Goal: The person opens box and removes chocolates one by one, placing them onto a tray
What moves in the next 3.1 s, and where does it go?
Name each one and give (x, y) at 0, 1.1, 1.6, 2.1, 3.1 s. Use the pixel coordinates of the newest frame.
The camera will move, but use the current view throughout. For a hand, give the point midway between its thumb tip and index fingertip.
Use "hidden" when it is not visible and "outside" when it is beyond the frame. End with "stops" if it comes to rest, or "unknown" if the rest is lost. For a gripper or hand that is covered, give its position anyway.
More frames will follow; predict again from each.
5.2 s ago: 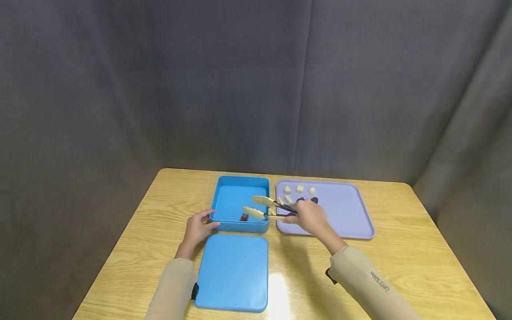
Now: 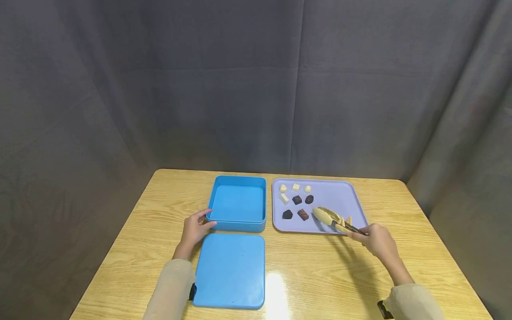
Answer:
metal tongs with cream tips: (341, 223) (349, 224) (360, 232) (363, 250) (370, 273)
right hand: (347, 233) (359, 231) (369, 241) (377, 260) (383, 281)

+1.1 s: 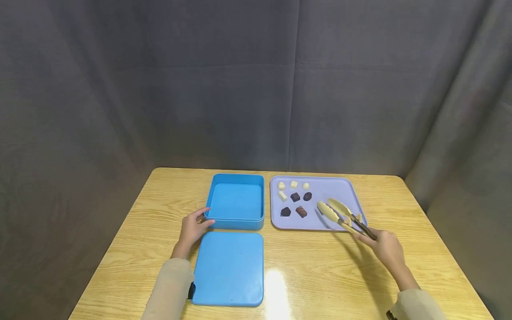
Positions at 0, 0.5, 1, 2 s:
metal tongs with cream tips: (347, 220) (358, 229) (361, 247) (368, 270)
right hand: (357, 228) (367, 238) (375, 256) (381, 277)

